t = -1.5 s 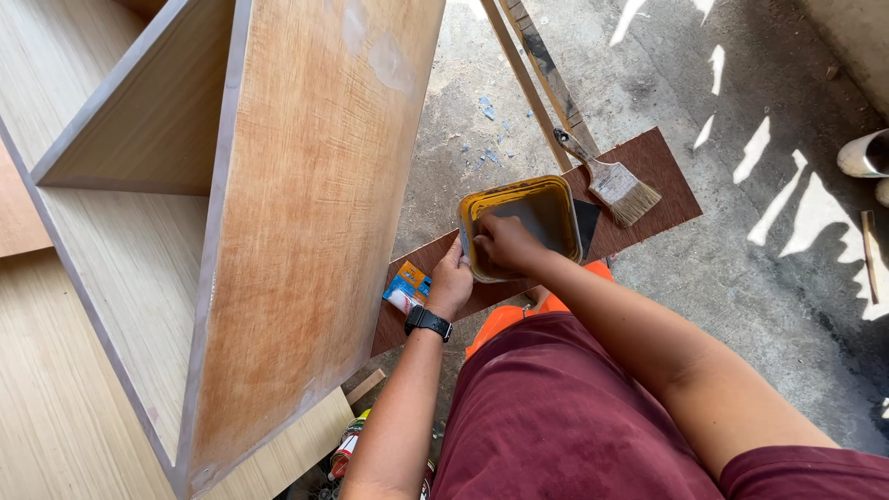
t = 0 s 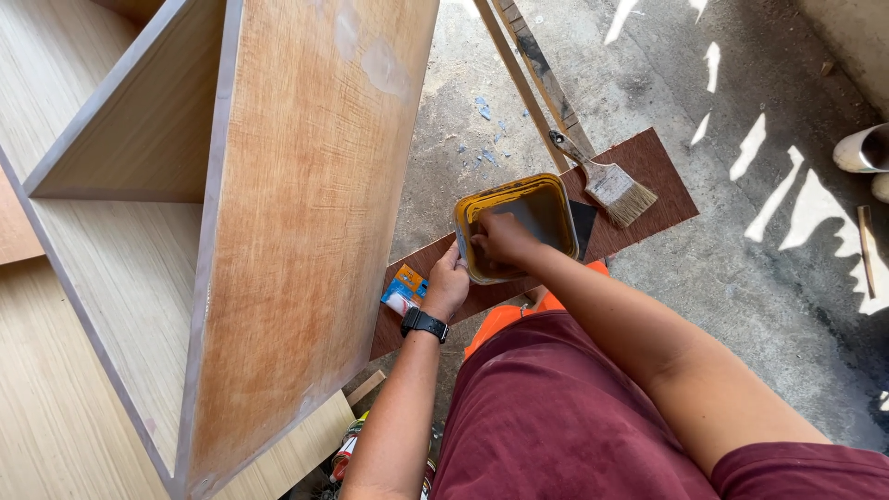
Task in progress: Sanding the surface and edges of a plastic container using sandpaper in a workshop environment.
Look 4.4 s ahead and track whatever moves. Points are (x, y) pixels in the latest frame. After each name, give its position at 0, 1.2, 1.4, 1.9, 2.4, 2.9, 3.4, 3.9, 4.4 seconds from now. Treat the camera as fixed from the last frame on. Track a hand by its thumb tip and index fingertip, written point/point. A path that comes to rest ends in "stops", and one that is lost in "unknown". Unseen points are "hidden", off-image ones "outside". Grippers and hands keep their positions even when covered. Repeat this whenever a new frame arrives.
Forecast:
left hand: (464, 264)/(465, 235) (465, 260)/(465, 235) (466, 260)/(466, 234) (467, 259)/(468, 234) (472, 259)/(470, 235) (461, 265)/(460, 247) (477, 274)/(468, 260) (455, 255)/(455, 244) (453, 259)/(458, 255)
right hand: (474, 234)/(485, 235) (475, 243)/(484, 239) (477, 252)/(484, 246) (474, 239)/(485, 231) (464, 215)/(480, 213) (468, 192)/(472, 194) (470, 153)/(463, 150) (476, 256)/(477, 254) (466, 254)/(474, 247)

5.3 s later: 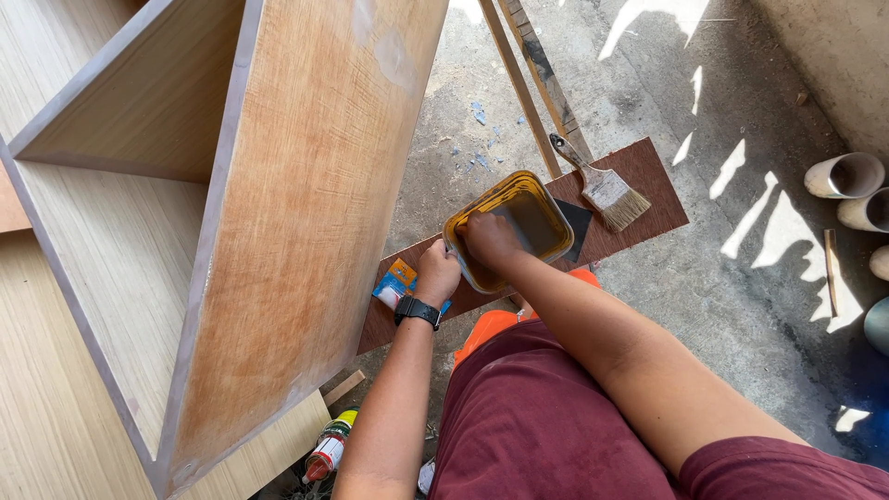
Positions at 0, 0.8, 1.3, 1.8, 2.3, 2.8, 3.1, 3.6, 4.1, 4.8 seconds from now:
right hand: (454, 229)/(473, 228) (477, 227)/(472, 233) (464, 156)/(465, 135) (465, 249)/(468, 246) (458, 248)/(466, 246) (456, 236)/(469, 239) (455, 232)/(472, 236) (460, 227)/(473, 233) (472, 218)/(463, 230) (448, 211)/(444, 211)

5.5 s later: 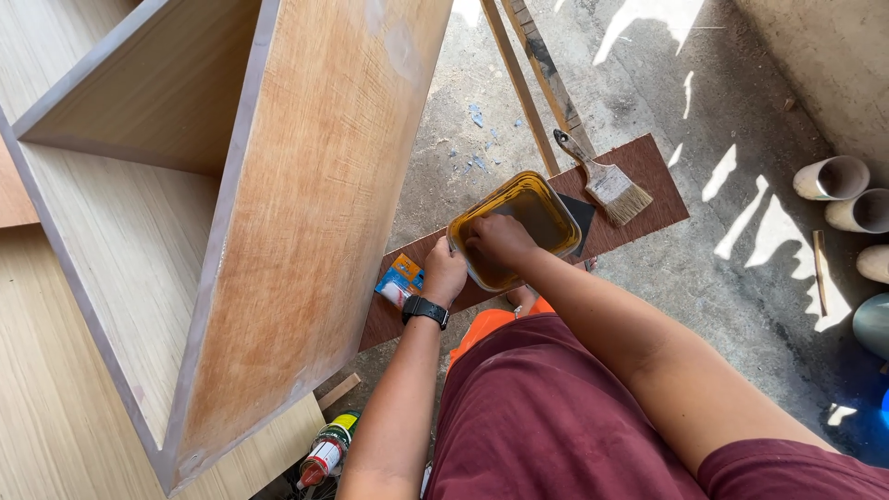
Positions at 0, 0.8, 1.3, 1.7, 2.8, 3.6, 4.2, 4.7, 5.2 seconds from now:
left hand: (456, 253)/(461, 242) (456, 252)/(459, 248) (461, 246)/(464, 237) (465, 245)/(461, 235) (444, 237)/(452, 231) (445, 229)/(444, 221) (459, 246)/(457, 246) stops
right hand: (467, 242)/(475, 240) (460, 228)/(478, 231) (471, 174)/(461, 188) (462, 138)/(463, 88) (458, 229)/(471, 233) (466, 152)/(467, 154) (487, 266)/(480, 267) (471, 265)/(476, 266) (464, 258)/(472, 256)

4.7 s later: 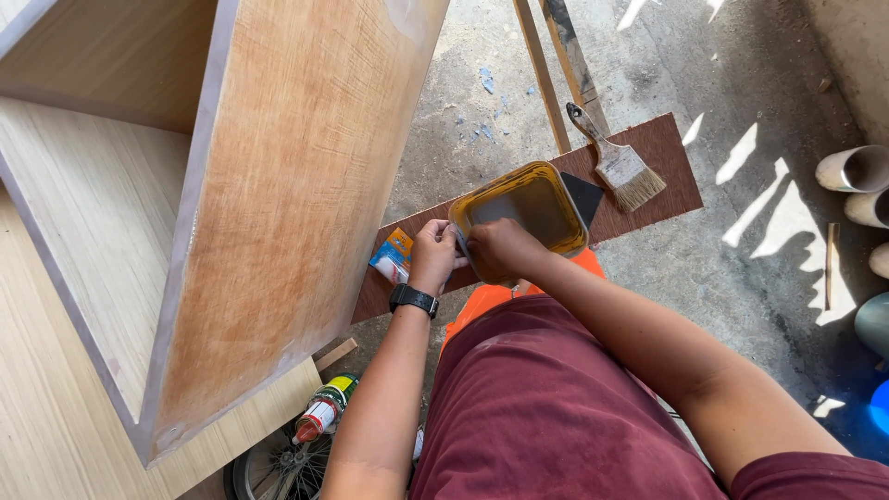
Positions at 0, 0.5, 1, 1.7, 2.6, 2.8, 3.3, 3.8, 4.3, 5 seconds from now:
left hand: (452, 223)/(456, 224) (452, 223)/(456, 224) (456, 224)/(458, 226) (469, 234)/(467, 233) (479, 268)/(483, 263) (478, 266)/(479, 265) (474, 263)/(478, 246) (470, 265)/(476, 257) (470, 264)/(472, 262) (486, 257)/(480, 243)
right hand: (469, 246)/(474, 247) (462, 238)/(470, 236) (484, 202)/(486, 209) (482, 223)/(485, 219) (480, 259)/(478, 245) (478, 244)/(474, 242) (479, 263)/(477, 255) (476, 261)/(473, 249) (470, 248)/(468, 239) (479, 145)/(475, 156)

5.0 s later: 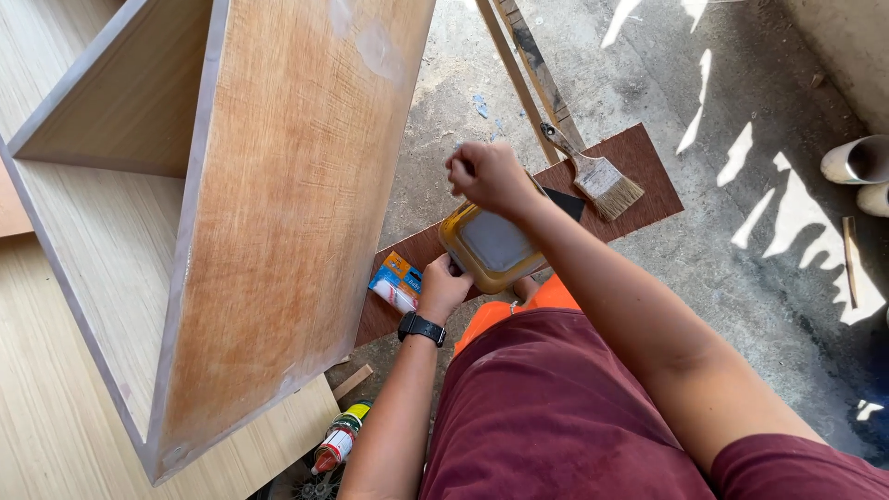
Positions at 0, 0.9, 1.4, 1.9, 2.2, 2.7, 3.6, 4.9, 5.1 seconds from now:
left hand: (474, 272)/(469, 259) (434, 169)/(445, 140) (438, 155)/(454, 149) (430, 146)/(439, 143) (417, 182)/(421, 196) (471, 270)/(471, 253) (460, 274)/(462, 272) (470, 269)/(468, 260) (475, 267)/(471, 255)
right hand: (453, 167)/(451, 177) (437, 172)/(443, 144) (446, 162)/(412, 130) (438, 149)/(420, 123) (455, 212)/(457, 207) (460, 276)/(467, 263) (447, 240)/(450, 240) (422, 143)/(429, 143) (427, 151)/(409, 109)

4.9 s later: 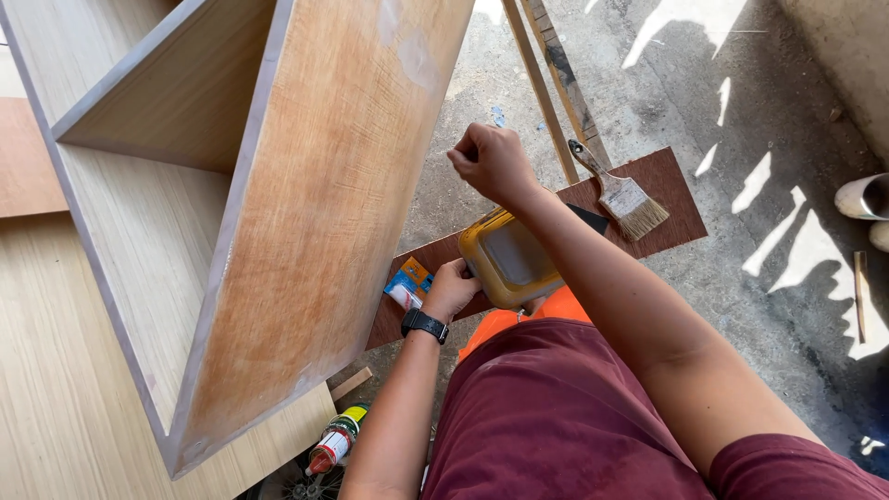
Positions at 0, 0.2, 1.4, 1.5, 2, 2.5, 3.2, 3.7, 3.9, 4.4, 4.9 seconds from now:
yellow-stained square plastic container: (517, 250) (521, 245) (535, 250) (535, 252) (535, 246) (531, 248) (535, 247) (533, 249) (533, 251) (521, 235) (492, 224)
left hand: (489, 281)/(487, 273) (496, 280)/(491, 267) (476, 280)/(475, 282) (475, 279)/(474, 282) (482, 278)/(478, 280) (498, 277)/(487, 250) (483, 282)/(486, 259) (481, 284)/(490, 264) (483, 281)/(488, 260) (479, 272)/(478, 256) (475, 265)/(430, 238)
right hand: (454, 154)/(461, 155) (458, 163)/(445, 120) (479, 259)/(482, 259) (477, 257)/(480, 257) (478, 247)/(484, 247) (476, 139)/(485, 130) (481, 257)/(481, 257) (473, 253)/(477, 253) (478, 245)/(484, 243) (489, 220)/(489, 224) (498, 285)/(490, 279)

